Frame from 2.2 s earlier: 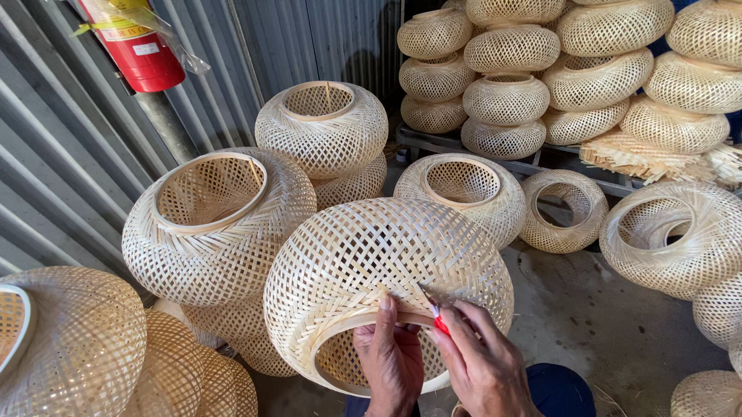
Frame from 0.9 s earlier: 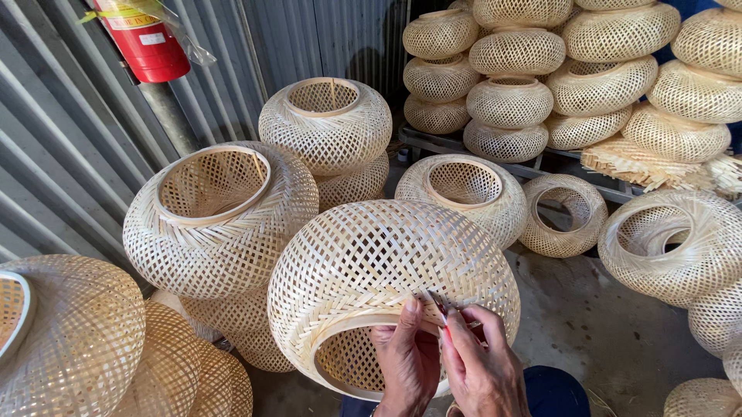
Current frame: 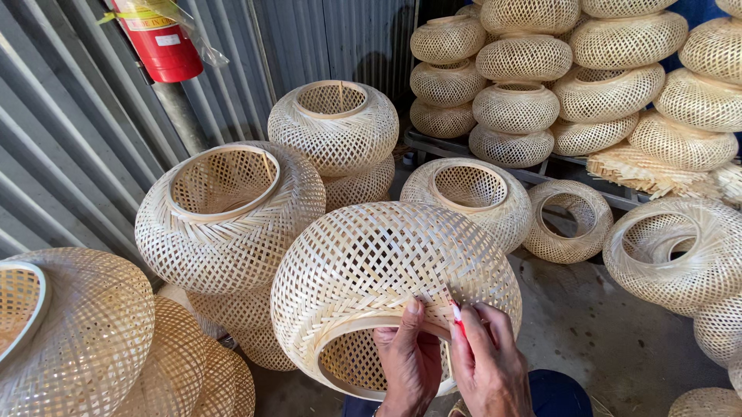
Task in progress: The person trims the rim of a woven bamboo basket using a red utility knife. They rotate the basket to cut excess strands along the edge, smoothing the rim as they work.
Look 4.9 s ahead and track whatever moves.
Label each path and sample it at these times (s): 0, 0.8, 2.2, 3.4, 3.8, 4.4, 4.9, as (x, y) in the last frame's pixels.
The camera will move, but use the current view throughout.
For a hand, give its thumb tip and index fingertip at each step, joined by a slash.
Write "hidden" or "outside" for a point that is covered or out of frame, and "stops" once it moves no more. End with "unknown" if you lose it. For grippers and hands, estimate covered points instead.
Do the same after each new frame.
woven bamboo basket: (395, 290) (394, 290) (390, 291) (390, 301) (382, 304) stops
red-wrapped knife with wooden handle: (460, 326) (457, 326) (454, 323) (471, 315) (455, 324) (451, 317) (443, 315)
right hand: (454, 328)/(463, 306) (446, 330)/(455, 305) (449, 327)/(460, 304) (475, 332)/(471, 301) (456, 338)/(458, 308) (453, 332)/(456, 305) (447, 328)/(449, 302)

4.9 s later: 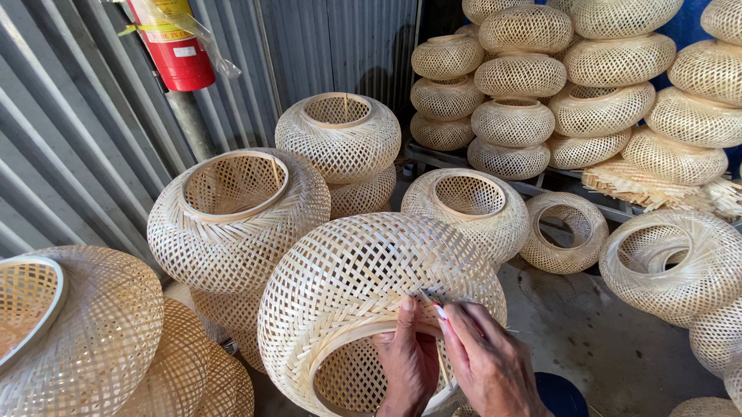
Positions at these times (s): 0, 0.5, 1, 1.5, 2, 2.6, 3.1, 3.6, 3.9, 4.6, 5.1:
woven bamboo basket: (381, 303) (378, 304) (376, 305) (373, 309) (372, 308) (374, 307) (379, 306) (397, 313) (418, 292) (406, 273) (412, 281)
red-wrapped knife with wooden handle: (443, 314) (445, 301) (433, 311) (434, 309) (433, 311) (431, 314) (443, 299) (517, 314) (525, 343) (531, 341) (524, 295)
left hand: (406, 305)/(405, 292) (406, 305)/(408, 298) (402, 305)/(406, 299) (401, 308)/(402, 296) (399, 308)/(401, 296) (400, 305)/(407, 298) (403, 305)/(404, 294) (422, 302)/(401, 275) (411, 273)/(414, 254) (447, 293)/(429, 261) (438, 268)/(449, 258)
right hand: (447, 327)/(448, 302) (448, 322)/(448, 294) (438, 337)/(436, 301) (441, 333)/(438, 301) (437, 334)/(436, 300) (435, 327)/(432, 296) (444, 324)/(443, 294) (480, 326)/(509, 276) (483, 342)/(521, 297) (511, 333)/(530, 301) (523, 317)/(491, 297)

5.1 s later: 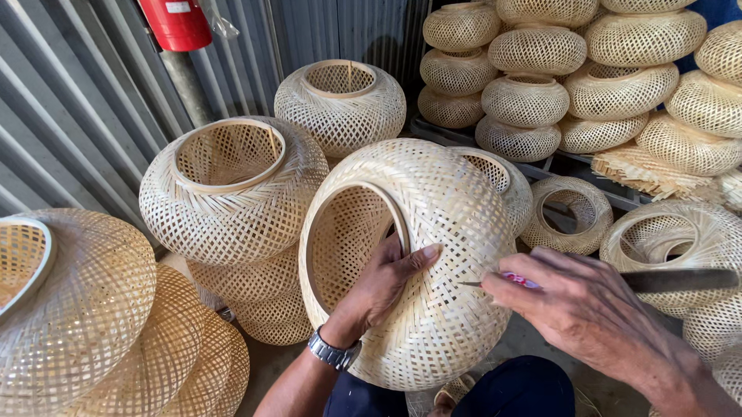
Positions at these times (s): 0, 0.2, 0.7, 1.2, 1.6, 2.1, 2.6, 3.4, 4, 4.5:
woven bamboo basket: (407, 263) (406, 261) (413, 263) (439, 258) (453, 257) (461, 254) (461, 252) (453, 245) (457, 253) (451, 249)
red-wrapped knife with wooden handle: (522, 281) (507, 277) (510, 284) (532, 300) (553, 303) (552, 307) (550, 307) (546, 305) (555, 287) (555, 312)
left hand: (434, 251)/(446, 241) (439, 252)/(448, 250) (454, 258)/(462, 258) (487, 262)/(479, 267) (503, 265)/(491, 272) (515, 261)/(503, 266) (513, 261)/(493, 268) (507, 254)/(484, 263) (506, 255)/(504, 254) (484, 241)/(488, 235)
right hand: (519, 303)/(487, 281) (515, 292)/(472, 276) (523, 304)/(485, 288) (541, 321)/(507, 301) (563, 321)/(521, 300) (559, 324)/(526, 303) (554, 318)/(528, 307) (552, 315)/(520, 304) (559, 303)/(533, 283) (537, 319)/(515, 307)

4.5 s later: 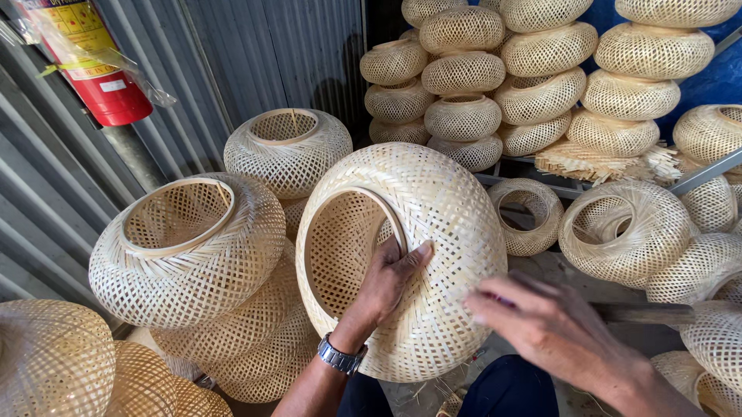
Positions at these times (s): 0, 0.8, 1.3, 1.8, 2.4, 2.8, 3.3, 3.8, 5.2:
woven bamboo basket: (401, 261) (387, 250) (370, 276) (384, 291) (417, 303) (386, 287) (396, 293) (417, 303) (437, 316)
red-wrapped knife with wooden handle: (502, 301) (611, 341) (504, 267) (499, 299) (538, 342) (553, 361) (499, 288) (521, 325) (536, 369)
left hand: (427, 247)/(434, 241) (414, 248)/(418, 236) (429, 301)/(426, 299) (458, 345)/(439, 336) (407, 268)/(402, 262) (446, 290)/(441, 275) (469, 327)/(465, 318) (417, 297)/(424, 287) (452, 267)/(440, 261)
right hand: (489, 311)/(467, 303) (472, 322)/(462, 300) (475, 281)/(484, 235) (467, 314)/(488, 258) (513, 349)/(533, 314) (530, 362)/(534, 336) (466, 310)/(495, 237) (489, 336)/(525, 274) (502, 373)/(547, 327)

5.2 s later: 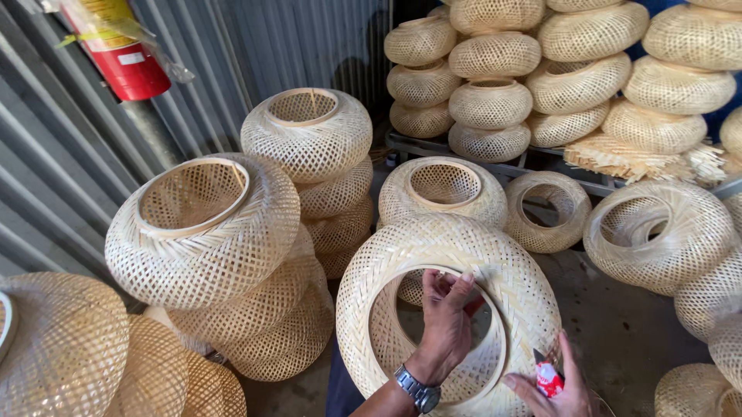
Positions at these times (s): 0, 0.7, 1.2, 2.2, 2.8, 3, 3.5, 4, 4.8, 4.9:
woven bamboo basket: (448, 319) (465, 274) (486, 270) (486, 264) (462, 277) (456, 285) (449, 291) (437, 302) stops
red-wrapped knife with wooden handle: (548, 379) (519, 397) (535, 388) (572, 367) (591, 348) (592, 346) (586, 340) (576, 346) (568, 344) (569, 343)
left hand: (468, 271)/(455, 263) (432, 242)/(443, 241) (414, 249)/(440, 244) (333, 267)/(358, 244) (333, 287)/(365, 272) (343, 301)/(369, 286) (348, 312)/(376, 300) (332, 323)/(356, 312) (378, 357)/(374, 333) (443, 402)/(420, 338)
right hand: (512, 380)/(562, 336) (511, 371)/(516, 348) (522, 360)/(513, 341) (591, 341)/(570, 309) (578, 351)/(576, 330) (570, 346)/(573, 333) (555, 346)/(567, 323) (550, 363)/(557, 328) (542, 357)/(547, 316) (540, 356)/(546, 317)

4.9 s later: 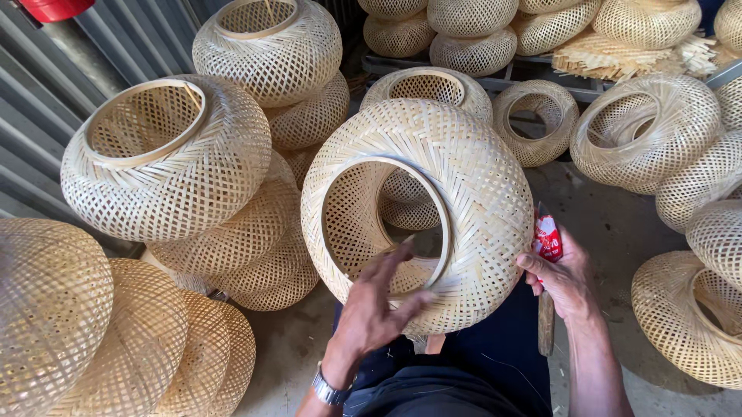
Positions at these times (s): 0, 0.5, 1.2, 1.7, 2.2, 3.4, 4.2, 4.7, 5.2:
woven bamboo basket: (417, 217) (392, 216) (370, 220) (369, 222) (365, 226) (364, 227) (371, 237) stops
red-wrapped knife with wooden handle: (548, 243) (551, 260) (464, 265) (589, 328) hidden (627, 329) (471, 271) (626, 363) hidden
left hand: (425, 302)/(402, 248) (454, 284)/(446, 256) (445, 262)/(442, 247) (447, 267)/(444, 249) (442, 266)/(438, 253) (431, 264)/(429, 255) (434, 276)/(429, 239) (445, 283)/(439, 238) (434, 282)/(429, 241)
right hand: (520, 257)/(528, 223) (557, 232)/(540, 220) (466, 280)/(462, 235) (453, 272)/(425, 218) (482, 240)/(474, 200) (467, 315)/(430, 278) (471, 288)/(460, 223) (466, 284)/(426, 227) (508, 225)/(509, 180)

